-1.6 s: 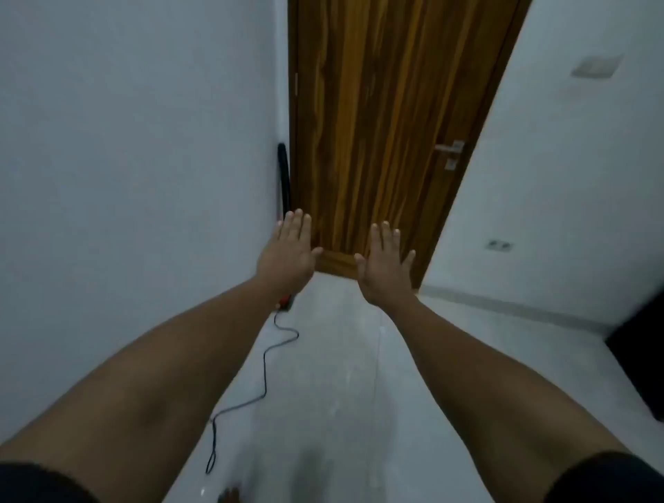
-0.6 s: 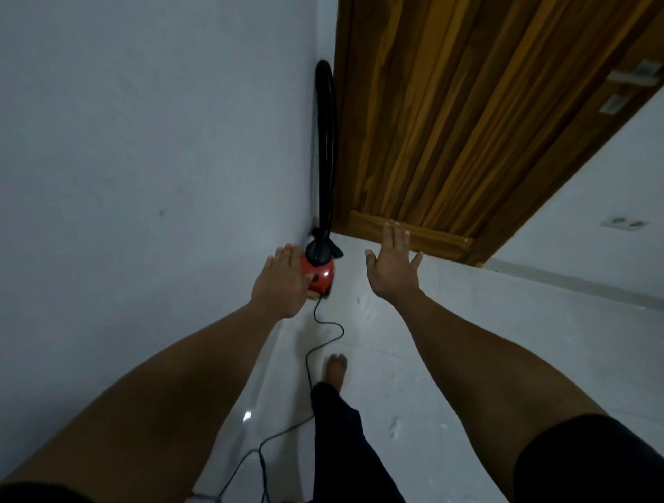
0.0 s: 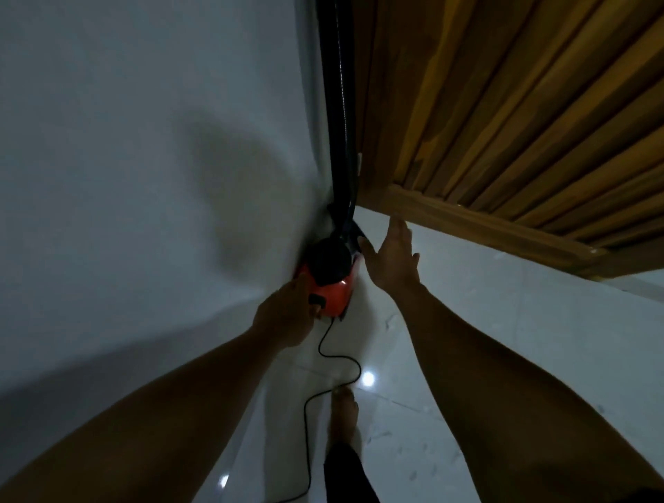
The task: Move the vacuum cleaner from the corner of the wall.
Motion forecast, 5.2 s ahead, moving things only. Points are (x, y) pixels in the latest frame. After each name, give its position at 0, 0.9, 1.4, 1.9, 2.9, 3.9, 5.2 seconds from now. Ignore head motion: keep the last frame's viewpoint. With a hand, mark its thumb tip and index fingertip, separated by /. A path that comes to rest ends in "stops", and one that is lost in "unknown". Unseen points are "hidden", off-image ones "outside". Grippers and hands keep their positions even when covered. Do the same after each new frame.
red canister vacuum cleaner: (329, 276) (332, 281) (328, 297) (301, 389) hidden hidden hidden
black vacuum extension tube with floor nozzle: (339, 135) (336, 178) (347, 179) (325, 238) hidden hidden hidden
left hand: (319, 300)/(303, 268) (330, 267)/(321, 259) (326, 274)/(317, 284) (301, 365)/(297, 374) unknown
right hand: (361, 235)/(397, 214) (328, 157)/(339, 149) (333, 169)/(353, 162) (306, 209)/(334, 184) unknown

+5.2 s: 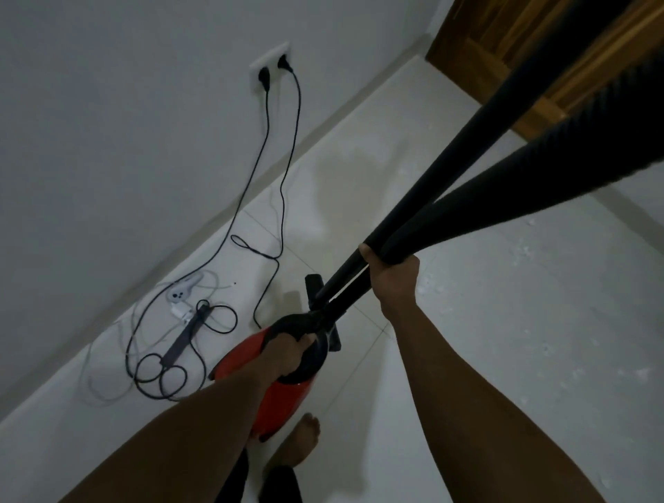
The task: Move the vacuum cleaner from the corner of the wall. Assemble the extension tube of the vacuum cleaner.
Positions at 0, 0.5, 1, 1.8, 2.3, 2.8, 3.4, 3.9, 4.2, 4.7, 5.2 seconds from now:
red canister vacuum cleaner: (276, 368) (294, 307) (303, 303) (306, 310) (305, 316) (306, 315) (298, 328) stops
black vacuum extension tube with floor nozzle: (399, 218) (366, 228) (361, 235) (359, 237) (356, 237) (357, 236) (372, 224) (388, 191) (412, 164) (366, 217) (334, 322)
right hand: (360, 244)/(375, 247) (346, 240)/(367, 232) (347, 243)/(361, 239) (345, 246)/(358, 240) (347, 242)/(361, 235) (346, 242)/(360, 236) (346, 241)/(356, 241) unknown

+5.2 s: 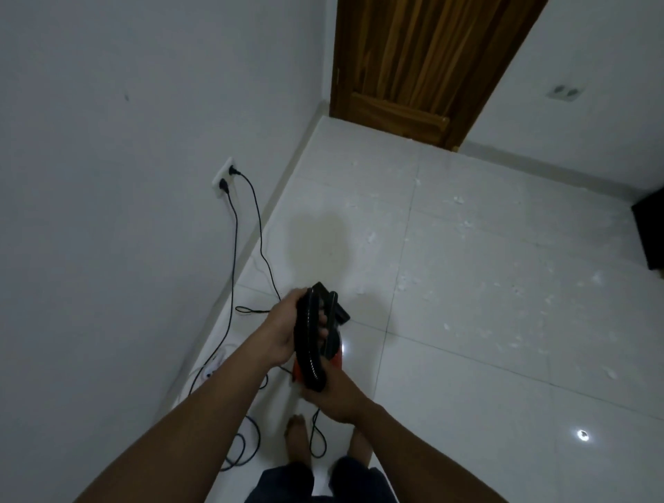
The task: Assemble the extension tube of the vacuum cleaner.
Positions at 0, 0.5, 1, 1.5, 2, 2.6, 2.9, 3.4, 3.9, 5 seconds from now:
black vacuum extension tube with floor nozzle: (328, 308) (316, 321) (320, 325) (318, 328) (324, 325) (321, 297) (317, 286) (325, 273) (358, 248) (360, 198)
left hand: (309, 292)/(326, 307) (298, 346)/(311, 366) (300, 377)/(304, 398) (299, 384)/(304, 408) (304, 387)/(312, 414) (320, 360)/(331, 374) (323, 338)/(330, 354) (324, 320)/(333, 340) (368, 298)/(362, 291) (368, 232)/(367, 230)
right hand: (298, 394)/(298, 366) (313, 330)/(298, 352) (307, 355)/(307, 355) (301, 357)/(323, 345) (307, 363)/(327, 345) (315, 342)/(326, 316) (317, 320)/(322, 310) (324, 307)/(327, 299) (357, 280)/(361, 274) (356, 222)/(364, 219)

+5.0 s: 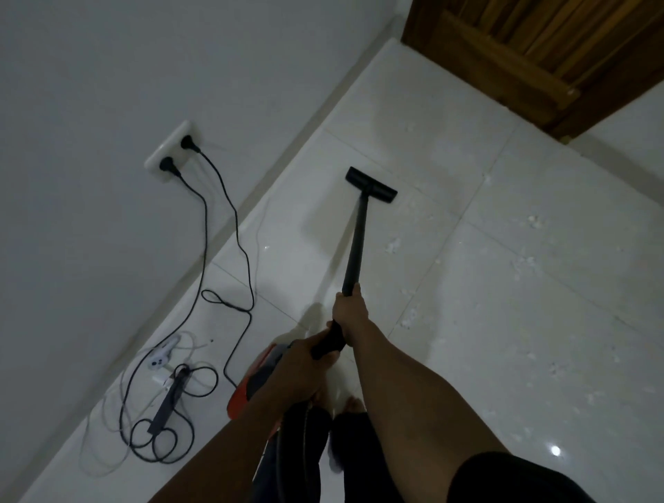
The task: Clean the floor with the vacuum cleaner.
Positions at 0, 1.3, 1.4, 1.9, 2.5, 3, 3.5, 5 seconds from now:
black vacuum extension tube with floor nozzle: (355, 259) (415, 88) (419, 80) (428, 69) (400, 118) (383, 273) outside outside
left hand: (334, 348)/(339, 333) (397, 137)/(395, 132) (400, 130)/(397, 125) (410, 119)/(408, 112) (363, 203)/(368, 189) (333, 397)/(338, 359) outside outside
right hand: (339, 292)/(358, 281) (395, 128)/(410, 125) (399, 120)/(414, 119) (409, 107)/(424, 106) (373, 166)/(394, 159) (355, 313)/(380, 295) outside/(367, 490) outside

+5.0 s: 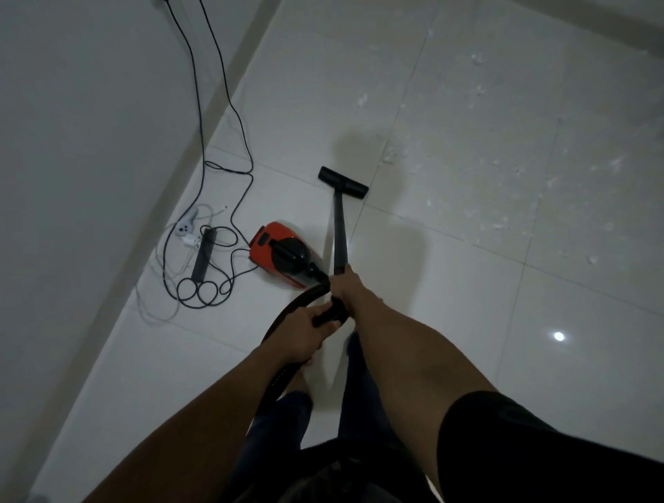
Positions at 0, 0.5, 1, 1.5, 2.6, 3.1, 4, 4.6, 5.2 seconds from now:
black vacuum extension tube with floor nozzle: (340, 242) (384, 169) (398, 111) (388, 51) outside outside outside outside outside
left hand: (337, 319)/(334, 298) (395, 235)/(391, 239) (406, 174)/(402, 181) (383, 101)/(380, 104) outside/(387, 5) outside outside outside outside
right hand: (330, 280)/(340, 269) (376, 212)/(386, 198) (391, 166)/(400, 146) (374, 103)/(387, 90) (382, 14)/(393, 9) outside outside outside outside

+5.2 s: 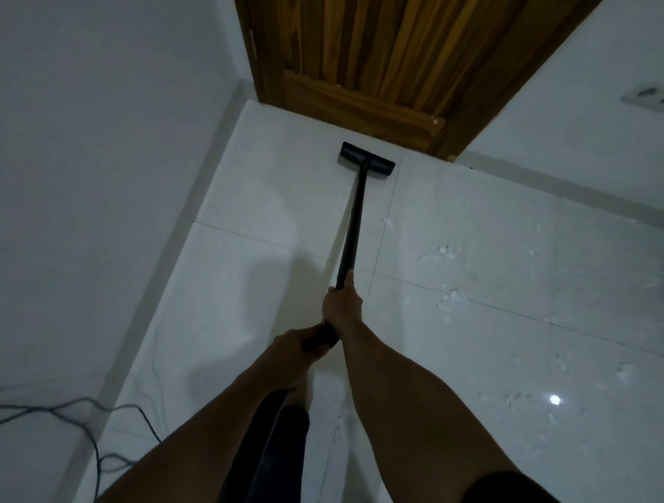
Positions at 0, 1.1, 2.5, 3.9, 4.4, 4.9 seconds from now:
black vacuum extension tube with floor nozzle: (353, 233) outside outside outside outside outside
left hand: (328, 338)/(330, 325) outside outside outside outside outside
right hand: (334, 287)/(353, 269) outside outside outside outside outside

